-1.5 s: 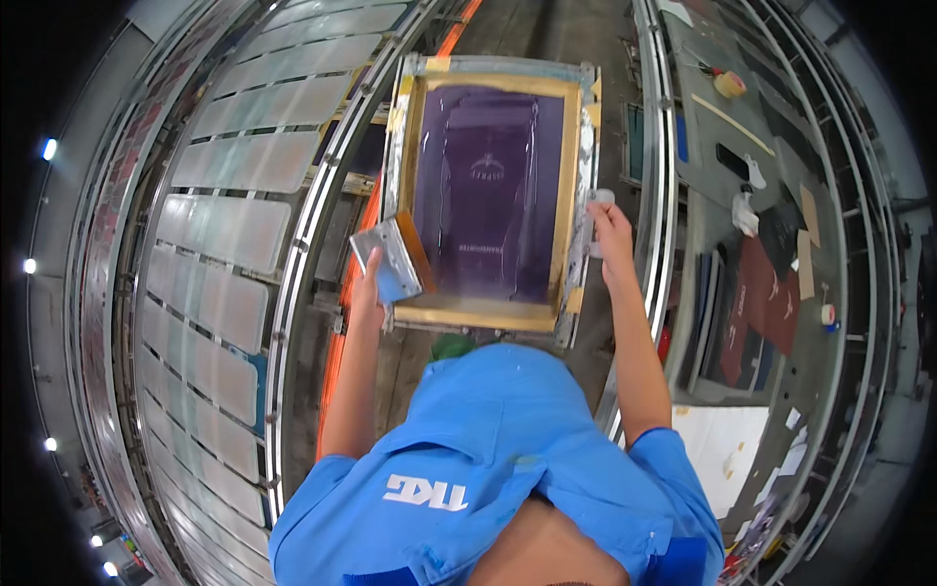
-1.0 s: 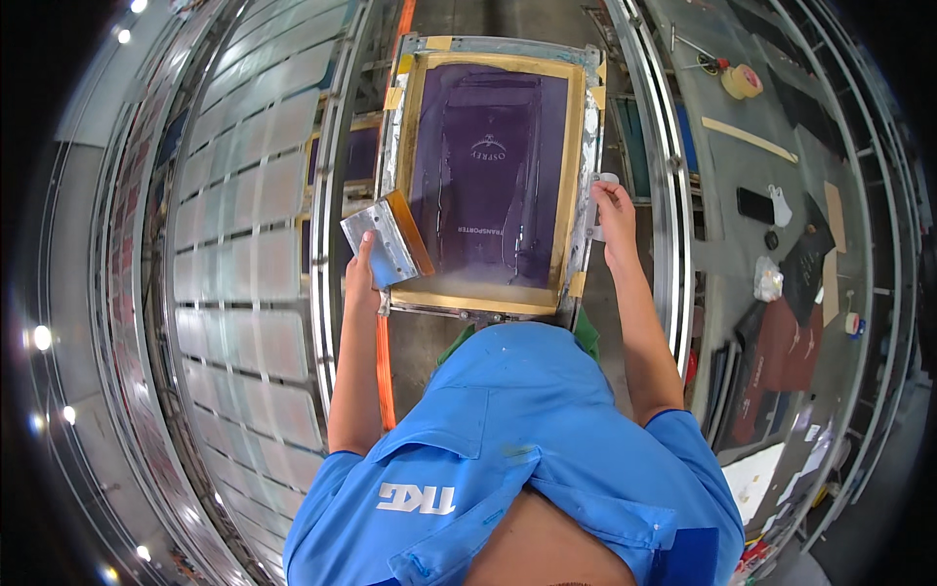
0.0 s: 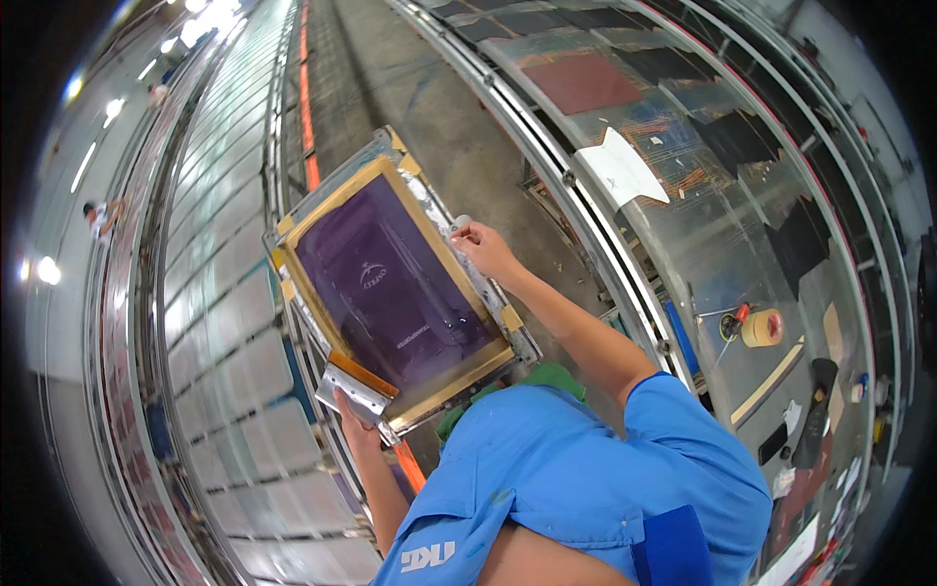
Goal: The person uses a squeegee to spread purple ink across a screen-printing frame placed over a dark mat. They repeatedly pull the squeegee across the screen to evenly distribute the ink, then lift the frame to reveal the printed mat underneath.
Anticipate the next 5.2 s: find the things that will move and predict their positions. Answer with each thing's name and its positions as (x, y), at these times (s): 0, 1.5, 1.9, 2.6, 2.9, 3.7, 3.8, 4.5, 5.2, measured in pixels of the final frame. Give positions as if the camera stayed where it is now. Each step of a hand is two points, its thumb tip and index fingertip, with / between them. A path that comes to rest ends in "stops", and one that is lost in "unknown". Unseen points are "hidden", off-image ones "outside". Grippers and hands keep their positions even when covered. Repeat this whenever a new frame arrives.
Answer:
screen-printing frame with purple mesh: (389, 286) (595, 100) (595, 94) (596, 107) (600, 109) (604, 112) (601, 113) (597, 117) (598, 87)
metal squeegee with orange blade: (356, 390) (533, 76) (522, 75) (635, 92) (566, 113) (638, 104) (616, 111) (561, 127) (566, 113)
left hand: (335, 392)/(346, 380) (528, 59)/(530, 75) (522, 60)/(523, 74) (628, 90)/(639, 91) (556, 107)/(568, 115) (632, 96)/(641, 102) (608, 100)/(620, 109) (545, 126)/(564, 129) (549, 115)/(571, 111)
right hand: (453, 240)/(454, 240) (656, 154)/(666, 157) (645, 144)/(654, 147) (650, 153)/(659, 156) (648, 155)/(659, 158) (652, 157)/(662, 160) (652, 157)/(663, 160) (657, 161)/(660, 162) (662, 134)/(667, 135)

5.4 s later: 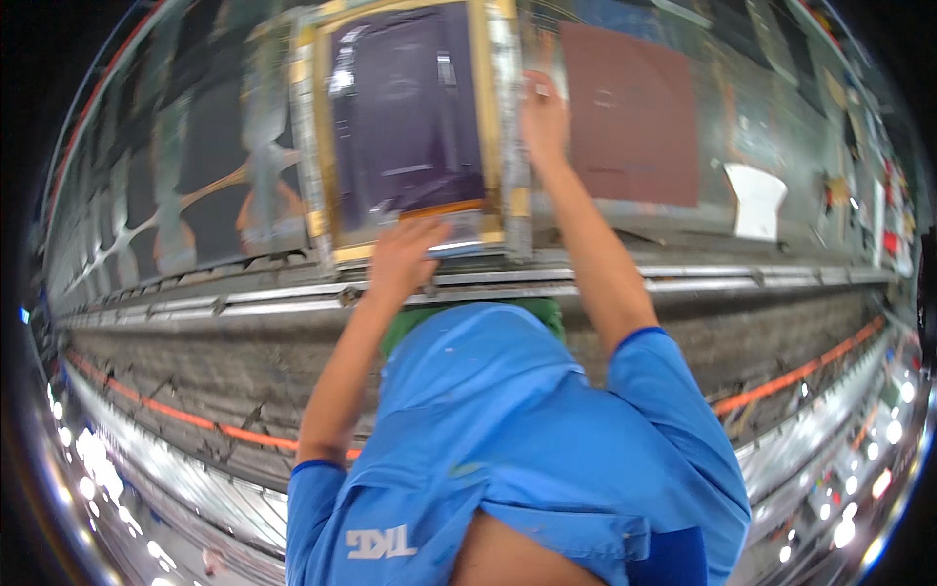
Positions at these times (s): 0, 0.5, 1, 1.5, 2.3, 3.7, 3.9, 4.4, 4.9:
screen-printing frame with purple mesh: (406, 120) (396, 98) (407, 99) (429, 122) (437, 113) (462, 116) (464, 115) (463, 112) (461, 94)
metal squeegee with orange blade: (442, 229) (433, 215) (364, 206) (426, 204) (433, 110) (455, 24) (458, 69) (471, 214) (512, 204)
left hand: (427, 257)/(446, 226) (413, 245)/(437, 211) (354, 230)/(347, 209) (415, 219)/(416, 198) (415, 111)/(423, 101) (443, 31)/(437, 19) (437, 71)/(445, 65) (464, 218)/(474, 207) (501, 235)/(525, 199)
right hand: (529, 87)/(524, 81) (514, 80)/(512, 74) (509, 78)/(511, 69) (546, 98)/(545, 89) (560, 100)/(560, 92) (576, 113)/(576, 102) (578, 110)/(577, 100) (576, 98)/(573, 89) (590, 74)/(584, 67)

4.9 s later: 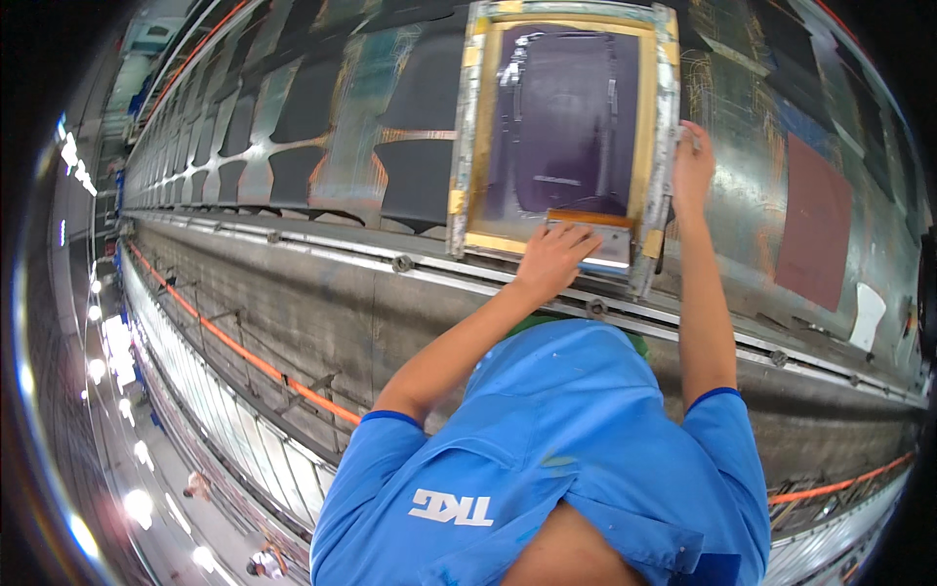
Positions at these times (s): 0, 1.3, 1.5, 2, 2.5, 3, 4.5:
screen-printing frame with purple mesh: (564, 132) (547, 158) (554, 152) (547, 154) (551, 157) (552, 145) (567, 170)
metal squeegee with orange blade: (589, 240) (552, 101) (543, 168) (554, 97) (529, 246) (550, 50) (536, 234)
left hand: (572, 265)/(600, 238) (534, 104)/(542, 94) (528, 170)/(545, 166) (539, 98)/(547, 89) (515, 248)/(531, 243) (543, 58)/(542, 43) (528, 241)/(534, 228)
right hand: (684, 134)/(681, 126) (653, 163)/(654, 156) (660, 165)/(660, 159) (652, 161)/(651, 154) (657, 161)/(656, 154) (647, 152)/(650, 144) (668, 176)/(667, 170)

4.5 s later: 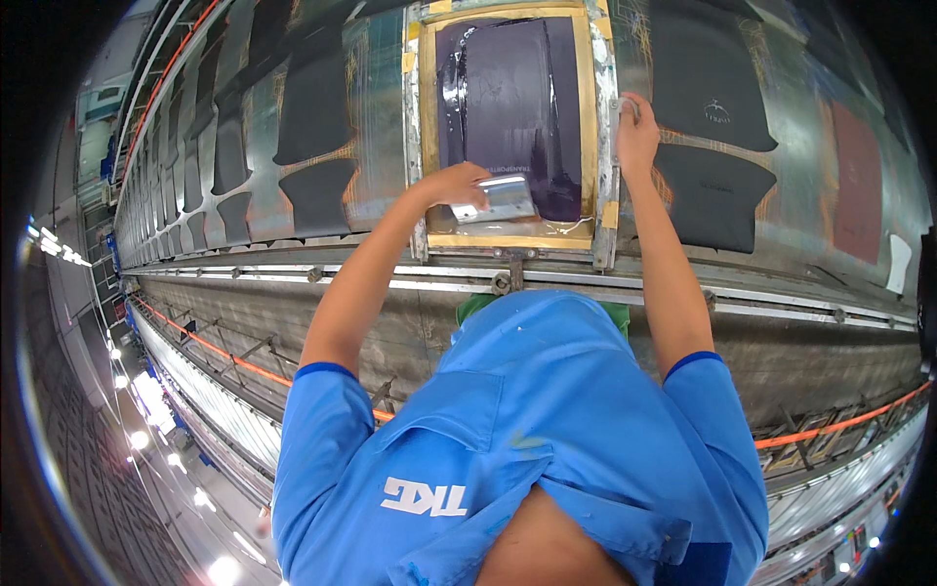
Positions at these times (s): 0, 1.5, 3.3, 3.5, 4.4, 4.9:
screen-printing frame with purple mesh: (509, 122) (469, 120) (476, 103) (484, 103) (477, 101) (489, 107)
metal squeegee with orange blade: (492, 198) (490, 224) (469, 4) (482, 81) outside (490, 152)
left hand: (483, 207)/(488, 191) (481, 246)/(493, 214) (453, 14)/(453, 3) (459, 81)/(472, 72) (458, 9)/(458, 1) (469, 158)/(489, 148)
right hand: (626, 106)/(624, 98) (611, 92)/(604, 83) (608, 87)/(603, 80) (612, 80)/(606, 74) (609, 85)/(604, 79) (616, 78)/(610, 74)

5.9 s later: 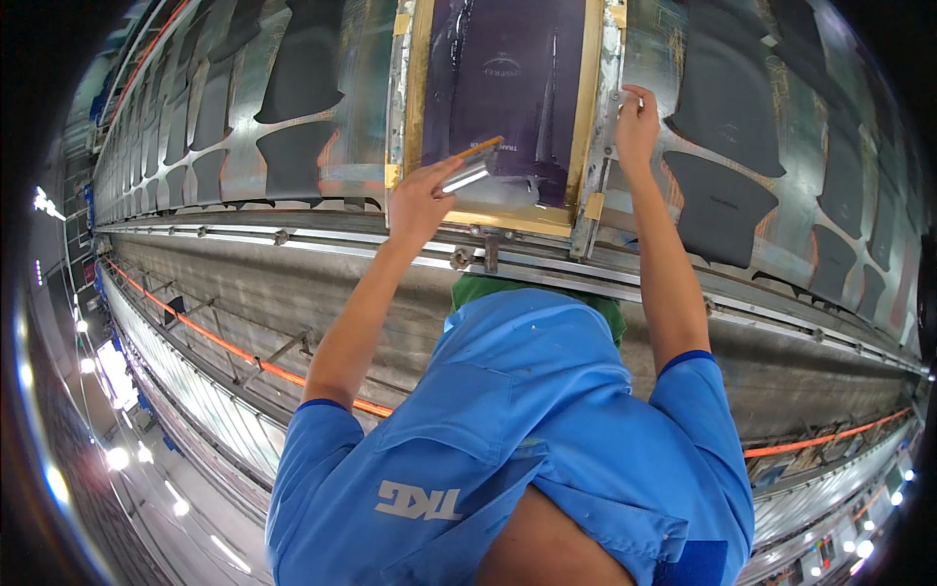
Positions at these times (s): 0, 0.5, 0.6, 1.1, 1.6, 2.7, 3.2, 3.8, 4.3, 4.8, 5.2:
screen-printing frame with purple mesh: (502, 97) (509, 97) (515, 102) (516, 118) (524, 117) (515, 111) (518, 130) (448, 133) (585, 110) (596, 102) (589, 88)
metal squeegee with orange blade: (463, 167) (488, 211) (497, 200) (531, 12) (506, 216) (530, 2) (509, 196) (446, 243) (540, 219) stops
left hand: (447, 192)/(460, 161) (471, 234)/(496, 206) (478, 221)/(503, 194) (506, 21)/(508, 8) (490, 214)/(511, 209) (514, 5)/outside (492, 194)/(511, 189) (431, 256)/(445, 236) (515, 241)/(538, 216) (520, 228)/(537, 214) (533, 224)/(535, 211)
right hand: (633, 93)/(626, 85) (637, 96)/(631, 89) (646, 103)/(639, 96) (655, 128)/(647, 122) (652, 124)/(645, 118) (652, 118)/(645, 112) (647, 130)/(639, 122) (598, 118)/(592, 108) (674, 132)/(672, 124) (668, 134)/(673, 125) (664, 134)/(670, 124)

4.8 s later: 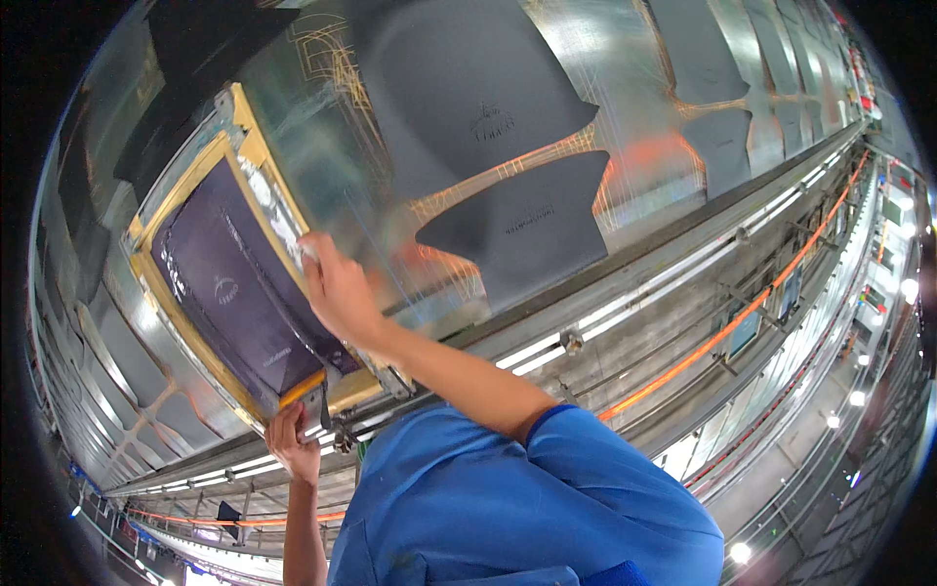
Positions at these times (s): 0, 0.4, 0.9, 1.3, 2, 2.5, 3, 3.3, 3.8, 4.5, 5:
screen-printing frame with purple mesh: (242, 293) (236, 270) (237, 286) (239, 324) (254, 317) (258, 319) (258, 325) (264, 315) (267, 316) (273, 298) (253, 314)
metal squeegee with orange blade: (305, 407) (301, 406) (306, 413) (302, 409) (277, 356) (233, 284) (198, 234) (262, 320) (234, 297) (315, 359) (323, 377)
left hand: (299, 421)/(298, 406) (301, 415)/(295, 404) (303, 426)/(301, 412) (306, 436)/(293, 415) (280, 375)/(273, 357) (225, 306)/(225, 286) (192, 256)/(190, 239) (247, 336)/(255, 317) (228, 314)/(226, 300) (301, 368)/(307, 353) (330, 393)/(321, 376)
right hand: (310, 258)/(308, 239) (306, 263)/(306, 240) (305, 270)/(308, 242) (307, 249)/(303, 232) (332, 243)/(330, 230) (336, 244)/(335, 230) (332, 249)/(330, 237) (338, 240)/(337, 226) (341, 246)/(340, 234) (353, 218)/(351, 208) (334, 199)/(333, 187)

